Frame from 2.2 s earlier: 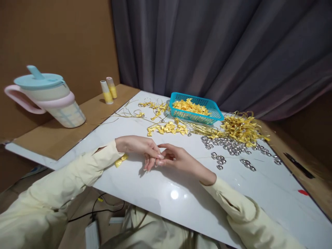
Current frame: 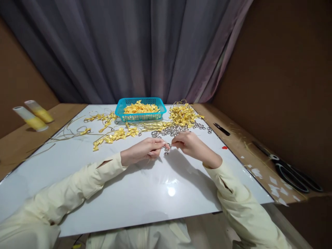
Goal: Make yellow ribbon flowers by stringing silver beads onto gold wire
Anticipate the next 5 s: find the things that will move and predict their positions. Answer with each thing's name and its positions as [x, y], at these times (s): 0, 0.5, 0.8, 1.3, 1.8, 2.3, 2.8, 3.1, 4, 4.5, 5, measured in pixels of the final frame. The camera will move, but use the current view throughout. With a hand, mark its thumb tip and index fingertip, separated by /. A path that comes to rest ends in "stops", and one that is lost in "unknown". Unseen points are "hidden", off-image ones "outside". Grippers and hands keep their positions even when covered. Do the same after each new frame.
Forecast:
thin thread with needle: [169, 145] [168, 139] [168, 140] [168, 141] [165, 144] [167, 139] [165, 142] [165, 144] stops
left hand: [166, 143]/[169, 150] [163, 137]/[170, 137] [165, 142]/[171, 142] [169, 144]/[169, 150] [167, 140]/[165, 147] [164, 136]/[164, 144] [166, 139]/[165, 148] [166, 143]/[165, 150] [165, 140]/[162, 147] stops
right hand: [174, 143]/[172, 148] [168, 138]/[172, 145] [168, 138]/[170, 147] [168, 136]/[169, 146] [162, 146]/[167, 152] [171, 137]/[173, 139] [166, 143]/[163, 146] [166, 146]/[165, 150] [162, 147]/[166, 151] [163, 149]/[167, 153] [162, 148]/[166, 156]

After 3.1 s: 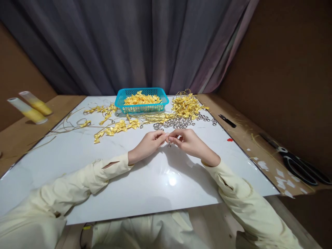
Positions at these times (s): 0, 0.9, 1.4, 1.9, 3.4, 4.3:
right hand: [169, 138]/[168, 143] [165, 139]/[169, 143] [166, 141]/[170, 145] [165, 140]/[169, 149] [168, 137]/[169, 135] [168, 135]/[162, 132]

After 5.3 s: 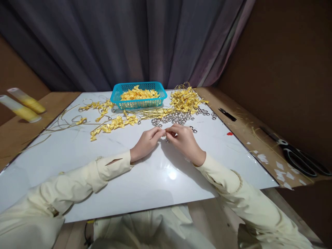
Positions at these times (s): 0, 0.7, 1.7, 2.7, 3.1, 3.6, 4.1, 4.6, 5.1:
left hand: [164, 131]/[163, 137] [164, 136]/[166, 131] [163, 134]/[164, 136] [167, 134]/[163, 136] [166, 134]/[158, 135] [165, 134]/[166, 136] [163, 135]/[169, 135] [166, 132]/[169, 135] [164, 132]/[167, 136]
right hand: [167, 132]/[163, 136] [168, 134]/[164, 136] [170, 137]/[165, 139] [168, 131]/[170, 134] [167, 135]/[167, 136] [172, 133]/[169, 138] [176, 130]/[172, 135] [176, 131]/[172, 135] [179, 127]/[177, 130]

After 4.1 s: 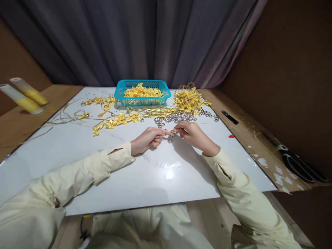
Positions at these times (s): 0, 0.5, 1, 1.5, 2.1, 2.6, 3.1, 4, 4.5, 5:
thin thread with needle: [173, 131] [172, 131] [174, 130] [178, 129] [172, 132] [173, 133] [177, 130] [179, 136] [175, 141] [173, 141]
left hand: [166, 134]/[172, 134] [169, 131]/[172, 134] [167, 131]/[170, 135] [167, 132]/[169, 136] [168, 132]/[169, 135] [166, 131]/[168, 133] [166, 131]/[167, 135] [175, 138]/[176, 134] [171, 143]/[175, 134] [170, 146]/[176, 136]
right hand: [179, 130]/[175, 134] [179, 131]/[175, 134] [182, 126]/[180, 129] [191, 127]/[185, 128] [178, 132]/[176, 127] [181, 132]/[177, 135] [190, 126]/[187, 130] [182, 133]/[185, 136] [178, 141]/[174, 140] [176, 140]/[172, 143]

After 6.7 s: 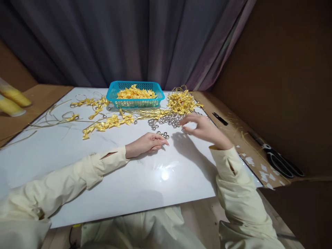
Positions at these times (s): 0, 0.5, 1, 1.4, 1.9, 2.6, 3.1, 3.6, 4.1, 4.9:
black thread snips: [220, 119] [229, 114] [236, 110] [192, 172] [185, 164] stops
thin thread with needle: [169, 145] [170, 146] [171, 149] [175, 157] [176, 157] [174, 158] [173, 159] stops
left hand: [168, 141]/[168, 146] [169, 142]/[169, 148] [168, 145]/[170, 150] [172, 151]/[174, 156] [174, 152]/[177, 158] [173, 154]/[174, 160] stops

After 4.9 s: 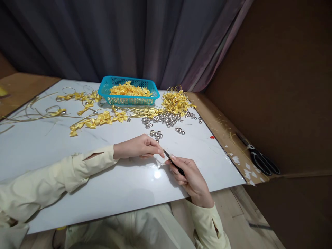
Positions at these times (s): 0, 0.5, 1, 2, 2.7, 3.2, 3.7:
black thread snips: [174, 163] [174, 163] [173, 163] [178, 170] [173, 160] [182, 160] hidden
thin thread with needle: [164, 159] [164, 159] [163, 160] [165, 158] [163, 162] [165, 168] [165, 169]
left hand: [164, 152]/[164, 158] [164, 152]/[165, 158] [163, 153]/[164, 159] [163, 146]/[164, 153] [164, 162]/[162, 169] [163, 164]/[161, 171] [164, 161]/[162, 167]
right hand: [171, 156]/[164, 164] [171, 156]/[164, 163] [169, 155]/[165, 164] [177, 160]/[166, 167] [165, 160]/[163, 163] [170, 161]/[176, 169] unknown

